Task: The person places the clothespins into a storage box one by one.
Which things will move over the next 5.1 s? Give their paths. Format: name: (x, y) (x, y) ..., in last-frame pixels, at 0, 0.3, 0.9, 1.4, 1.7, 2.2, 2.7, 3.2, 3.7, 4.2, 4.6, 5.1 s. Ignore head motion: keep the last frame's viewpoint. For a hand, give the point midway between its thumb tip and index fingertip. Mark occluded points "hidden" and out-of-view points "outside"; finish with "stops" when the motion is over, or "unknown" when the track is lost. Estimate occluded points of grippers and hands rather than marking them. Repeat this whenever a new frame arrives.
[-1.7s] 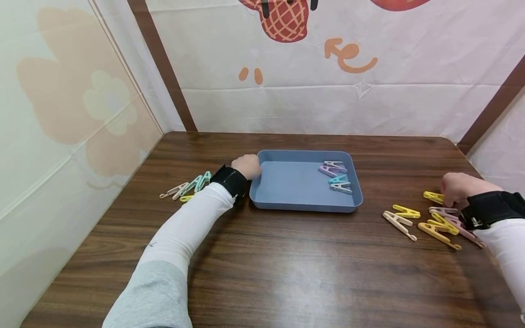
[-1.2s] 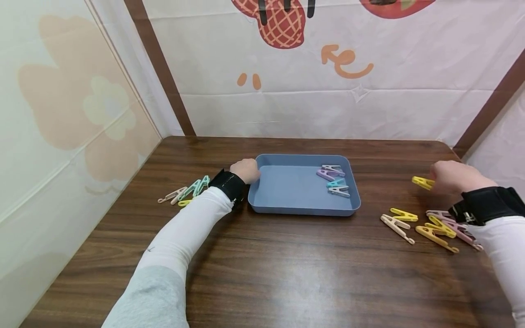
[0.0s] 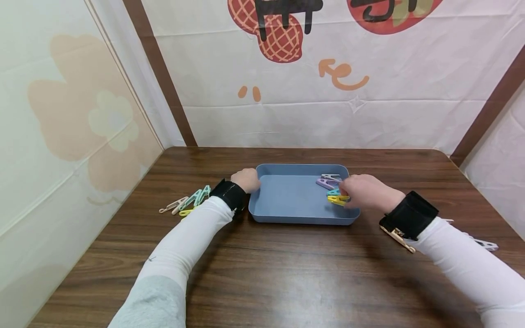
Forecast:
long beige clothespin: (398, 239) (398, 239) (398, 239) (398, 239) (398, 239) (398, 239) (394, 233) (393, 234) (391, 229) (363, 201) (338, 194) (334, 208)
right hand: (334, 203) (333, 206) (332, 204) (335, 199) (352, 190) (385, 225) (386, 234) (390, 237) (387, 232) (360, 206) (335, 199) (330, 208)

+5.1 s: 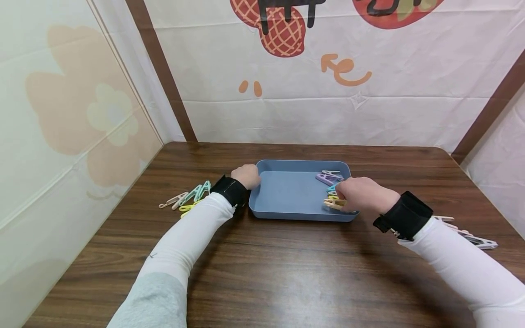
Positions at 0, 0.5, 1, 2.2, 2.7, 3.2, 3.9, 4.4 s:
yellow clothespin: (397, 218) (397, 218) (397, 218) (397, 218) (395, 219) (395, 221) (379, 196) (344, 184)
right hand: (331, 206) (331, 207) (329, 206) (372, 212) (381, 222) (385, 221) (366, 199) (331, 188)

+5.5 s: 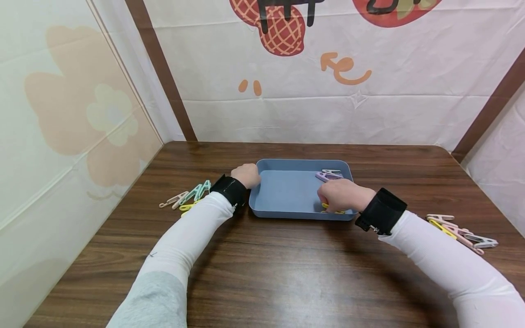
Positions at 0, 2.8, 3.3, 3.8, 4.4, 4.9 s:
pale pink clothespin: (441, 219) hidden hidden (431, 196) (374, 166) (326, 167)

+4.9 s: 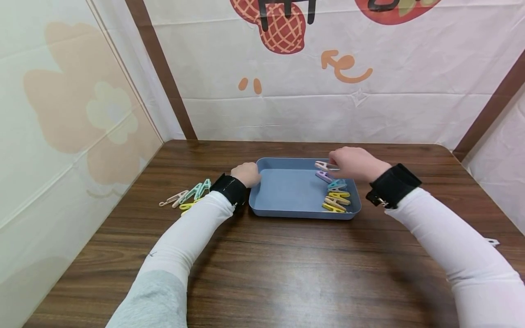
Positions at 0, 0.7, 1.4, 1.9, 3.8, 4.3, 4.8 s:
pale pink clothespin: (326, 166) (308, 183) (316, 182) stops
long pink clothespin: (461, 233) (461, 233) (461, 233) hidden hidden hidden (452, 207)
right hand: (321, 172) (304, 183) (310, 184) (316, 182) unknown

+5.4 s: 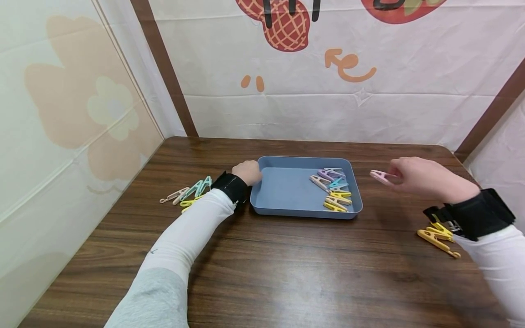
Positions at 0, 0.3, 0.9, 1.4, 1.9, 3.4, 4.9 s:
long pink clothespin: (386, 179) (348, 176) (316, 187) (315, 193) (318, 196) stops
right hand: (377, 184) (344, 182) (311, 191) (308, 195) (312, 197) (422, 214) (418, 218)

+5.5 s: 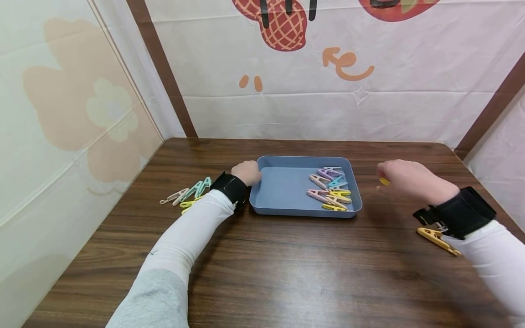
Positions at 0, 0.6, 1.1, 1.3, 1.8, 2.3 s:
yellow clothespin: (385, 181) (336, 181) (314, 199) (313, 200) (310, 201) (315, 202)
right hand: (368, 186) (321, 187) (299, 203) (298, 205) (295, 204) (303, 205)

